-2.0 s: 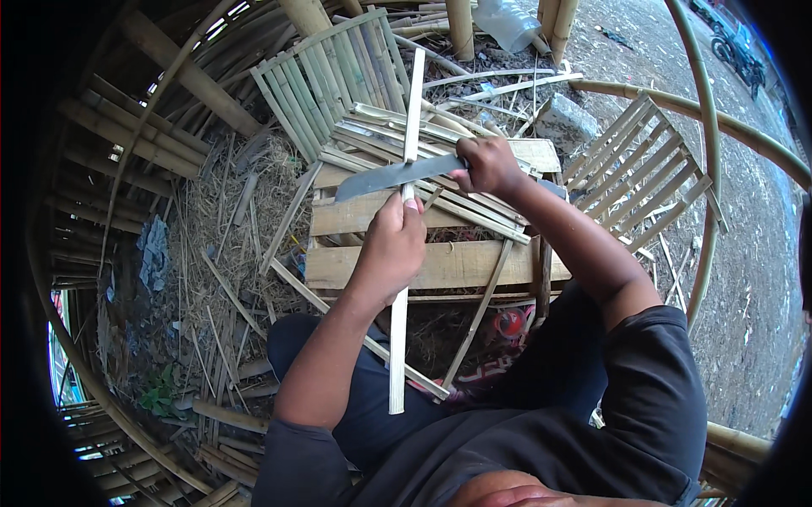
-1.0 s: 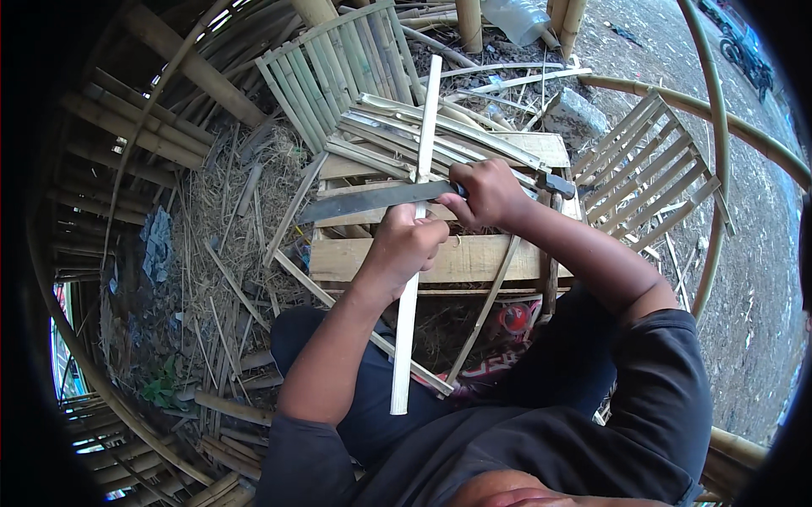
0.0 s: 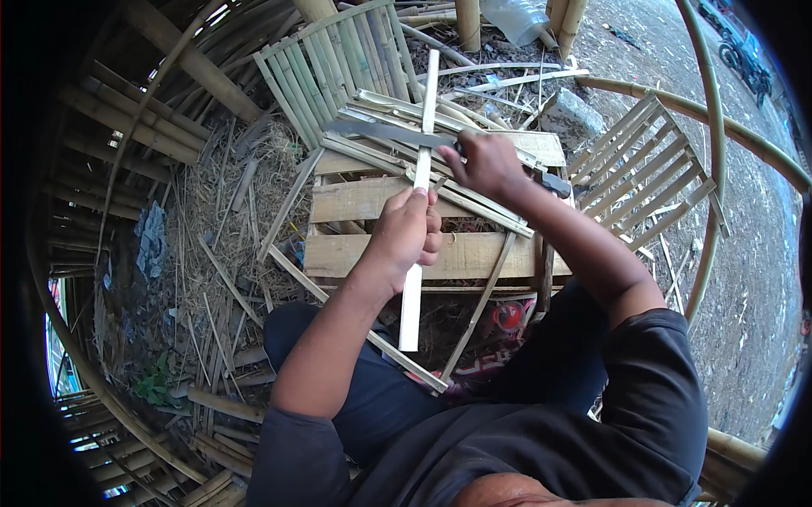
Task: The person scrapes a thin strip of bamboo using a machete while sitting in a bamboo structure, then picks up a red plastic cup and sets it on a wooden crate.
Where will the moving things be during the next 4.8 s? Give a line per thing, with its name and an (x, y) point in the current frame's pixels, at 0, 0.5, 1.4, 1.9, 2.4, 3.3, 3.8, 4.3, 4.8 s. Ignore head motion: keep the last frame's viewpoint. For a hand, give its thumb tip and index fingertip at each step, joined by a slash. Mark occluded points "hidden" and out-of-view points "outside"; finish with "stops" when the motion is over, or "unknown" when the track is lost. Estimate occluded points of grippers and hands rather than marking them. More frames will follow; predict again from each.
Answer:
thin pale bamboo strip: (420, 194) (411, 185) (421, 193) (446, 201) (453, 195) (431, 200) (462, 233) (427, 202) (433, 190)
machete: (402, 136) (390, 169) (392, 181) (399, 171) (410, 155) (505, 103) (498, 98) (398, 179) (417, 144)
left hand: (426, 190)/(438, 203) (429, 195)/(441, 208) (435, 193)/(445, 202) (454, 202)/(461, 206) (458, 193)/(469, 199) (437, 206)/(444, 216) (466, 243)/(471, 250) (430, 214)/(432, 225) (435, 205)/(439, 218)
right hand: (444, 156)/(468, 156) (442, 166)/(468, 160) (448, 165)/(471, 163) (452, 149)/(462, 162) (469, 133)/(475, 143) (513, 108)/(517, 141) (515, 110)/(518, 136) (457, 161)/(468, 183) (479, 128)/(481, 137)

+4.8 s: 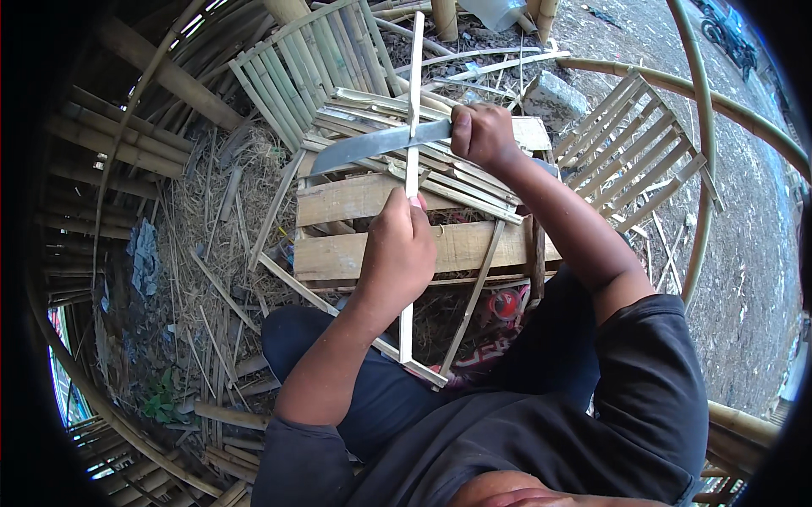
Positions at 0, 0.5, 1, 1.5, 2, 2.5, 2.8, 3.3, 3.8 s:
thin pale bamboo strip: (412, 185) (407, 185) (427, 197) (435, 204) (379, 209) (395, 205) (394, 197) (407, 191) (436, 211)
machete: (393, 139) (412, 108) (414, 103) (564, 84) (466, 77) (380, 156) (393, 143) (438, 84) (408, 117)
left hand: (416, 201)/(421, 213) (409, 199)/(419, 210) (428, 210)/(436, 222) (426, 237)/(435, 255) (382, 226)/(392, 235) (398, 214)/(410, 227) (395, 208)/(407, 224) (406, 203)/(417, 218) (440, 224)/(450, 239)
right hand: (456, 118)/(459, 126) (474, 98)/(478, 117) (469, 98)/(476, 113) (567, 85)/(564, 96) (488, 77)/(495, 115) (421, 162)/(451, 161) (432, 142)/(462, 137) (468, 94)/(491, 96) (469, 99)/(475, 114)

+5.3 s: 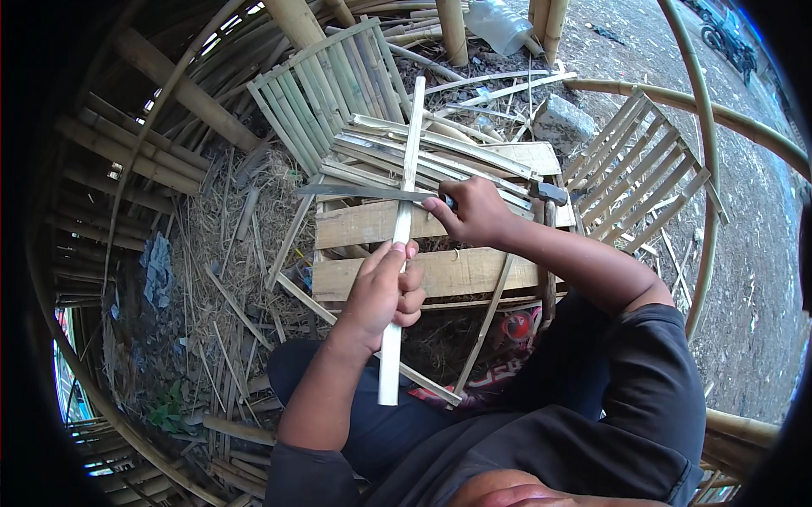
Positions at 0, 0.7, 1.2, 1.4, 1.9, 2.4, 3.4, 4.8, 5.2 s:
thin pale bamboo strip: (402, 233) (392, 210) (423, 211) (463, 252) (427, 203) (433, 213) (437, 248) (433, 254) (408, 244)
machete: (381, 194) (481, 123) (406, 189) (476, 109) (402, 179) (427, 146) (441, 135) (432, 142) (525, 90)
left hand: (405, 245)/(414, 256) (398, 225)/(407, 235) (429, 229)/(436, 244) (463, 254)/(470, 268) (432, 223)/(431, 239) (437, 234)/(437, 247) (436, 273)/(441, 289) (432, 284)/(441, 303) (407, 260)/(419, 272)
right hand: (427, 202)/(455, 208) (474, 126)/(488, 151) (447, 189)/(468, 179) (485, 127)/(507, 144) (462, 163)/(471, 182) (479, 131)/(485, 145) (495, 125)/(503, 139) (495, 116)/(503, 135) (512, 105)/(518, 135)

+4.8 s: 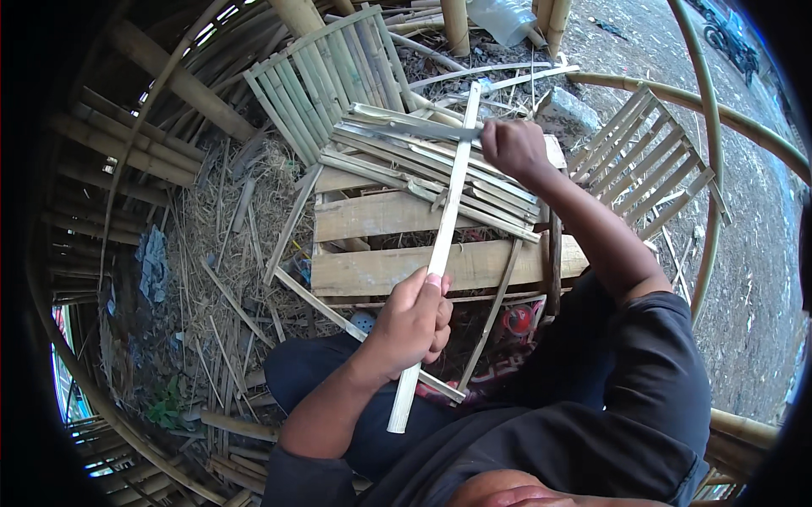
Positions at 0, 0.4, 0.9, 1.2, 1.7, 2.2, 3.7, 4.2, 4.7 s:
thin pale bamboo strip: (443, 248) (416, 238) (450, 265) (414, 224) (479, 260) (438, 212) (437, 209) (449, 204) (385, 161)
machete: (438, 132) (536, 82) (461, 120) (488, 104) (506, 114) (404, 199) (419, 157) (540, 82) (480, 122)
left hand: (442, 281)/(450, 299) (415, 254)/(427, 267) (459, 267)/(466, 281) (422, 235)/(433, 245) (477, 255)/(483, 266) (441, 226)/(447, 242) (445, 219)/(454, 235) (451, 228)/(460, 241) (391, 192)/(387, 202)
right hand: (504, 107)/(511, 126) (523, 97)/(526, 127) (491, 131)/(502, 152) (503, 120)/(507, 144) (515, 115)/(523, 139) (460, 178)/(472, 198) (473, 147)/(482, 168) (523, 98)/(530, 130) (481, 133)/(494, 154)

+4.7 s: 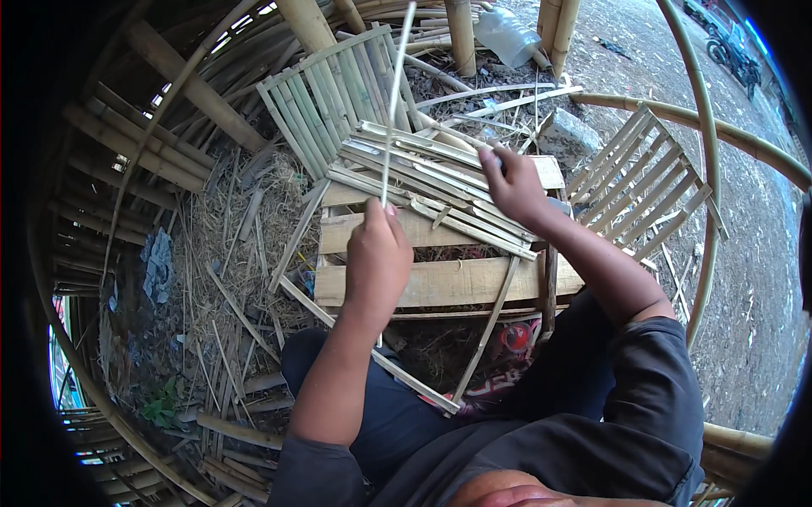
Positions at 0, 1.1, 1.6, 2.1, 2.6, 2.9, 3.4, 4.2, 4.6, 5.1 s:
thin pale bamboo strip: (386, 180) (438, 225) (430, 241) (397, 221) (425, 228) (434, 266) (378, 251) (471, 203) (541, 210) (586, 262)
machete: (477, 144) (494, 108) (444, 160) (523, 110) (427, 191) (445, 147) (542, 107) (632, 246) (594, 286) hidden
left hand: (390, 210)/(386, 219) (438, 246)/(433, 254) (434, 263)/(432, 270) (393, 239)/(400, 250) (422, 223)/(429, 240) (435, 262)/(435, 278) (386, 244)/(392, 253) (421, 257)/(429, 244) (488, 271)/(488, 261) (546, 310)/(543, 297)
right hand: (477, 155)/(490, 175) (503, 120)/(524, 131) (505, 136)/(519, 143) (528, 116)/(536, 148) (460, 202)/(487, 200) (459, 158)/(485, 169) (535, 125)/(547, 143) (627, 279)/(635, 272) (589, 303)/(593, 295) (632, 353)/(632, 353)

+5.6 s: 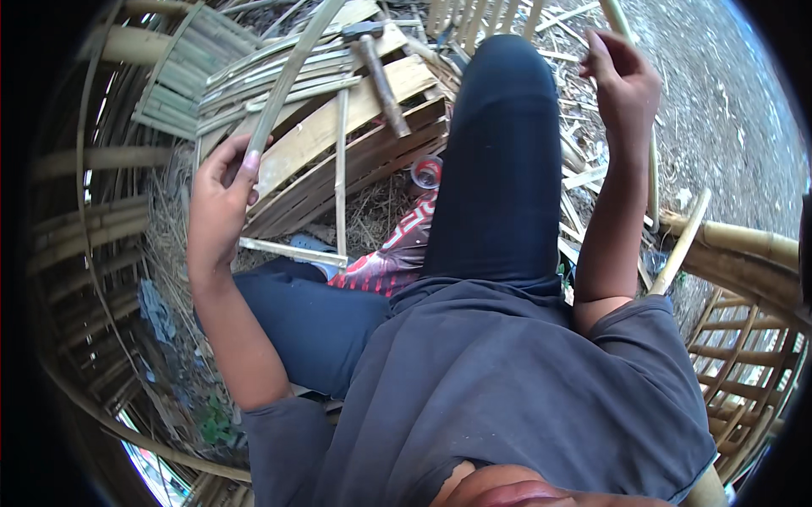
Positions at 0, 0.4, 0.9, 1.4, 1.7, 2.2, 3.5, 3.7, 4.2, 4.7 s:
thin pale bamboo strip: (279, 95) (247, 139) (289, 137) (269, 136) (256, 165) (253, 127) (221, 180) stops
red plastic cup: (428, 172) (428, 172) (430, 181) (424, 180) (447, 173) (310, 102) (308, 88) stops
left hand: (257, 152)/(265, 140) (235, 178)/(243, 169) (250, 196)/(252, 190) (246, 180)/(255, 174) (251, 202)/(254, 184) (254, 172)/(251, 156) (156, 235)/(148, 183) (118, 293)/(128, 226) (243, 301)/(246, 296) (294, 293)/(293, 295)
right hand: (587, 42)/(582, 40) (419, 188)/(420, 180) (437, 179)/(436, 175) (430, 170)/(431, 169) (443, 155)/(444, 154) (323, 98)/(322, 96) (103, 218)/(115, 213) (153, 352)/(110, 312) (278, 254)/(289, 252) (312, 259)/(322, 253)

